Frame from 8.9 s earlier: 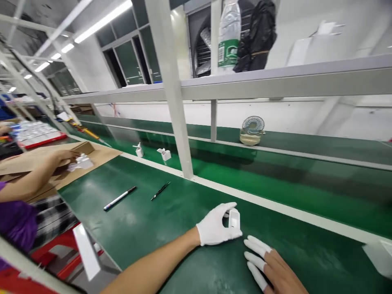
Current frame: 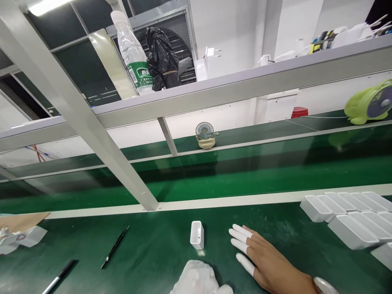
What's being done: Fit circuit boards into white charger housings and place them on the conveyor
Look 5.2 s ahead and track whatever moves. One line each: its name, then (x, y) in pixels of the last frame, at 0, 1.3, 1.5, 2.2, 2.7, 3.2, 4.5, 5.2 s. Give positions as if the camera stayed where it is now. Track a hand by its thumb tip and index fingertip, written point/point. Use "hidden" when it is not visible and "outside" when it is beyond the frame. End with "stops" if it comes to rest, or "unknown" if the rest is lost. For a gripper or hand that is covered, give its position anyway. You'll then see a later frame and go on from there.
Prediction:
left hand: (228, 286)/(220, 278) (224, 278)/outside (222, 279)/outside (223, 280)/outside (224, 279)/outside (226, 278)/outside (228, 278)/outside (227, 285)/(224, 270)

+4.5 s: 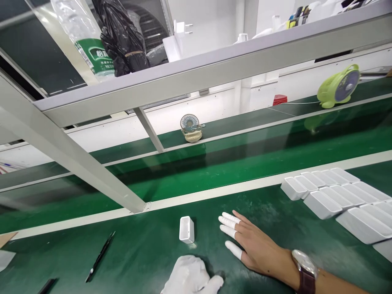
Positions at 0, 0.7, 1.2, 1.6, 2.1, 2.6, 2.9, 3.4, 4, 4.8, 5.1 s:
left hand: (216, 268)/(198, 287) (215, 276)/(213, 261) (216, 277)/(213, 263) (215, 272)/(199, 289) (213, 270)/(200, 288) (214, 270)/(200, 288) (214, 269)/(199, 288) (217, 274)/(205, 283) (217, 276)/(208, 273) (214, 270)/(200, 290) (216, 278)/(212, 264)

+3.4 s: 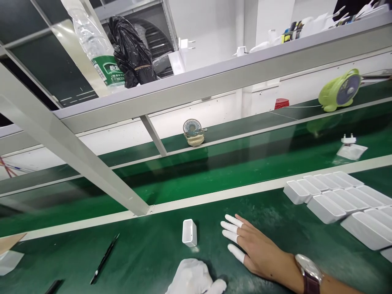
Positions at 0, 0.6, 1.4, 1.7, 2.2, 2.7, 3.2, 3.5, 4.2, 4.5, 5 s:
left hand: (221, 278)/(209, 287) (221, 279)/(212, 277) (218, 274)/outside (219, 282)/(216, 268) (219, 278)/(212, 275) (218, 270)/(203, 286) (218, 268)/(203, 292) (219, 268)/(203, 292) (219, 270)/(203, 292) (218, 269)/(203, 292) (186, 241)/(186, 236)

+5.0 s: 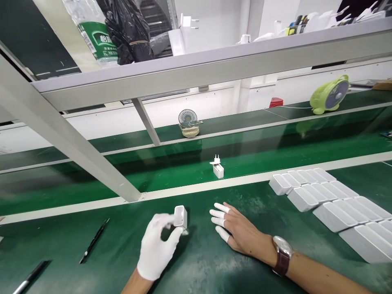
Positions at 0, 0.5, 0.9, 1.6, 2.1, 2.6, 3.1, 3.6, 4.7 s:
white charger housing: (181, 218) (181, 218) (181, 218) (187, 227) (182, 224) (182, 220) stops
left hand: (176, 226)/(176, 220) (182, 220)/(180, 206) (183, 224)/(178, 203) (195, 243)/(187, 215) (184, 239)/(179, 213) (207, 257)/(208, 256) (200, 245)/(202, 237) (199, 246)/(204, 248) (203, 250)/(205, 254)
right hand: (219, 227)/(210, 222) (221, 230)/(209, 223) (221, 231)/(210, 222) (226, 237)/(213, 227) (221, 233)/(210, 219) (223, 229)/(209, 218) stops

